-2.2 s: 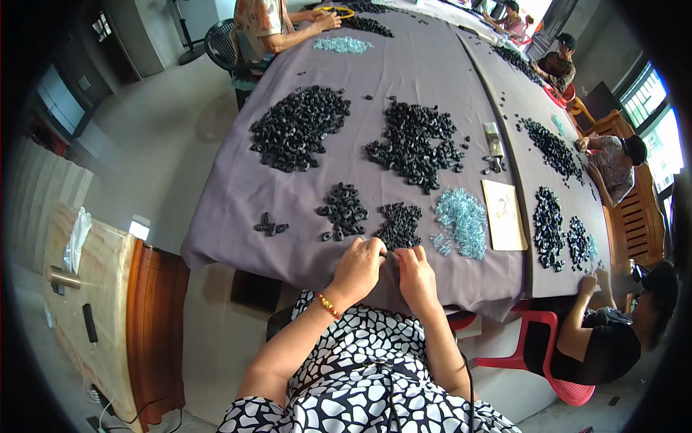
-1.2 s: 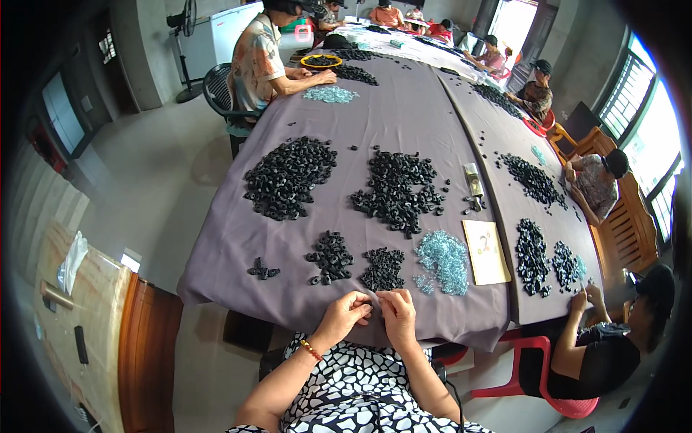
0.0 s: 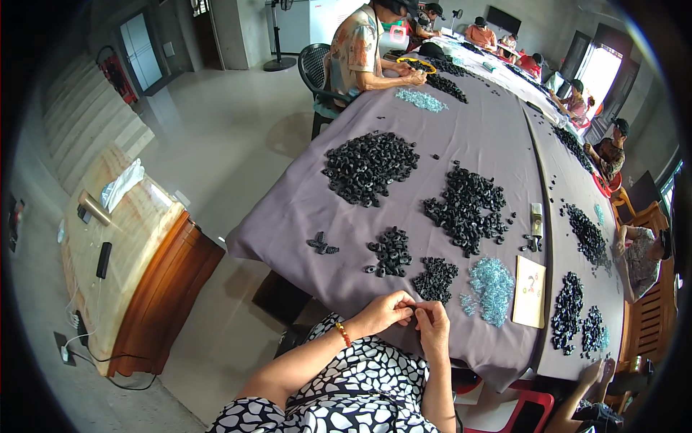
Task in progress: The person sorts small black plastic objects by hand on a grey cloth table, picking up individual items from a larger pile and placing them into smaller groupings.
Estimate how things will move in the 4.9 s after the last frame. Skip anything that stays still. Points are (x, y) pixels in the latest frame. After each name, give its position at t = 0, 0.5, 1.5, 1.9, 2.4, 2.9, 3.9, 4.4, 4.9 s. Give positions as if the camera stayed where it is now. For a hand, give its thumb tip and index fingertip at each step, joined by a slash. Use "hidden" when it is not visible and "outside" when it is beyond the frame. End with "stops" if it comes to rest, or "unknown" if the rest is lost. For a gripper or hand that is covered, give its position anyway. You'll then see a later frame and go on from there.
right hand: (417, 307)/(417, 303) (418, 307)/(417, 304) (417, 306)/(415, 305) (415, 308)/(415, 306) (417, 306)/(414, 306) (418, 306)/(416, 315) (414, 308)/(416, 316) (416, 308)/(414, 320) (414, 311)/(415, 322)

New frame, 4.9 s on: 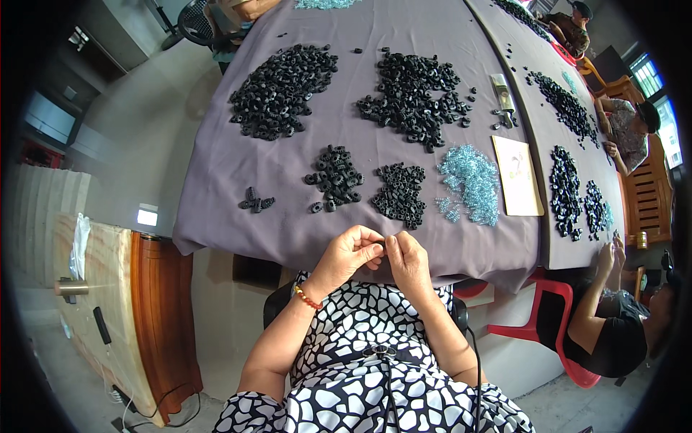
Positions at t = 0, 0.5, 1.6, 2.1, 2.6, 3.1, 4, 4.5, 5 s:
small black plastic piece: (382, 245) (385, 248) (384, 256) (381, 260) (379, 261) (382, 255) (383, 241) stops
left hand: (379, 243)/(380, 238) (379, 247)/(381, 242) (378, 254)/(380, 249) (377, 258)/(379, 254) (377, 259)/(379, 255) (379, 253)/(380, 250) (375, 238)/(379, 230) (379, 244)/(385, 224) (380, 246)/(387, 229)
right hand: (388, 235)/(394, 246) (390, 236)/(391, 251) (390, 243)/(385, 263) (388, 248)/(389, 261) (386, 249)/(387, 260) (387, 246)/(389, 254) (380, 250)/(390, 231) (381, 253)/(387, 234) (381, 255)/(389, 239)

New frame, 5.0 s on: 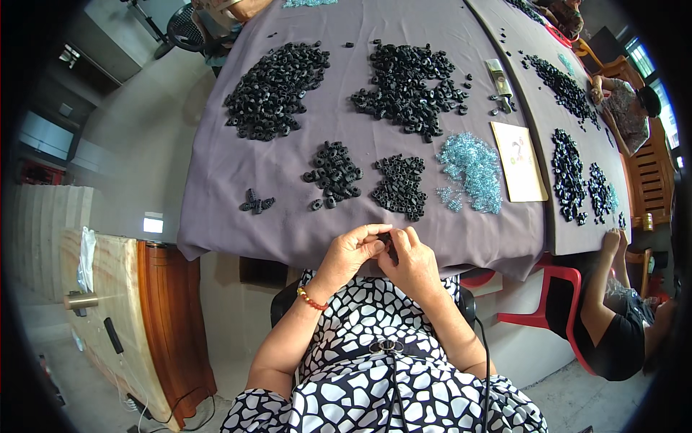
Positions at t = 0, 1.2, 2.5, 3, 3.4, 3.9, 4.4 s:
left hand: (382, 240)/(389, 222) (381, 242)/(387, 222) (359, 193)/(358, 185) (368, 196)/(364, 189) (392, 225)/(390, 218) stops
right hand: (385, 248)/(391, 233) (385, 250)/(388, 225) (407, 227)/(406, 216) (412, 227)/(412, 217) (412, 227)/(413, 217) (450, 220)/(448, 195) (452, 221)/(448, 201)

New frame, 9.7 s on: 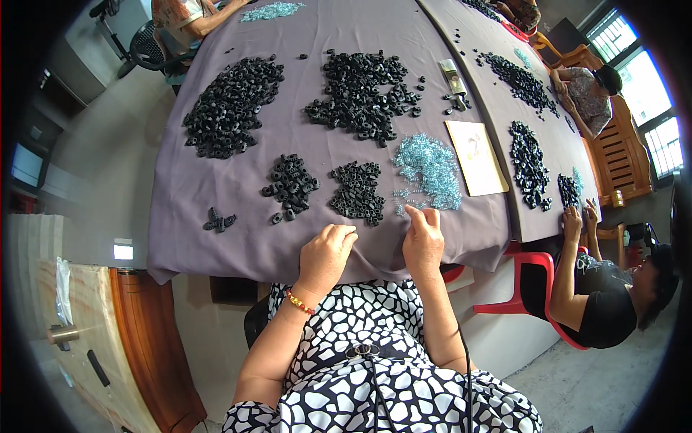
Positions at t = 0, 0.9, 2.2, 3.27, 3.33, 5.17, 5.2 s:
right hand: (414, 223)/(408, 208) (402, 217)/(409, 212) (398, 235)/(400, 221) (398, 275)/(405, 270) (398, 275)/(404, 270) (415, 239)/(422, 225) (416, 240)/(423, 225)

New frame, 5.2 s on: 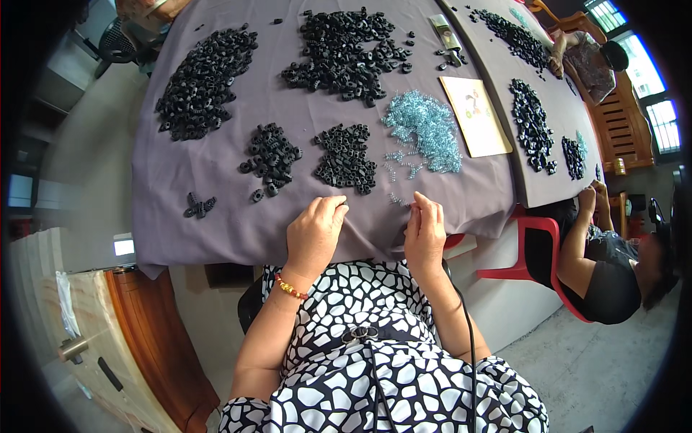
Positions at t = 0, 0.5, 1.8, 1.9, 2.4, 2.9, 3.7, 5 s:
right hand: (414, 207)/(420, 191) (396, 259)/(389, 249) (394, 259)/(394, 249) (394, 258)/(396, 252) (400, 274)/(403, 272) (436, 314)/(435, 310) (443, 234)/(441, 220) (405, 202)/(408, 187)

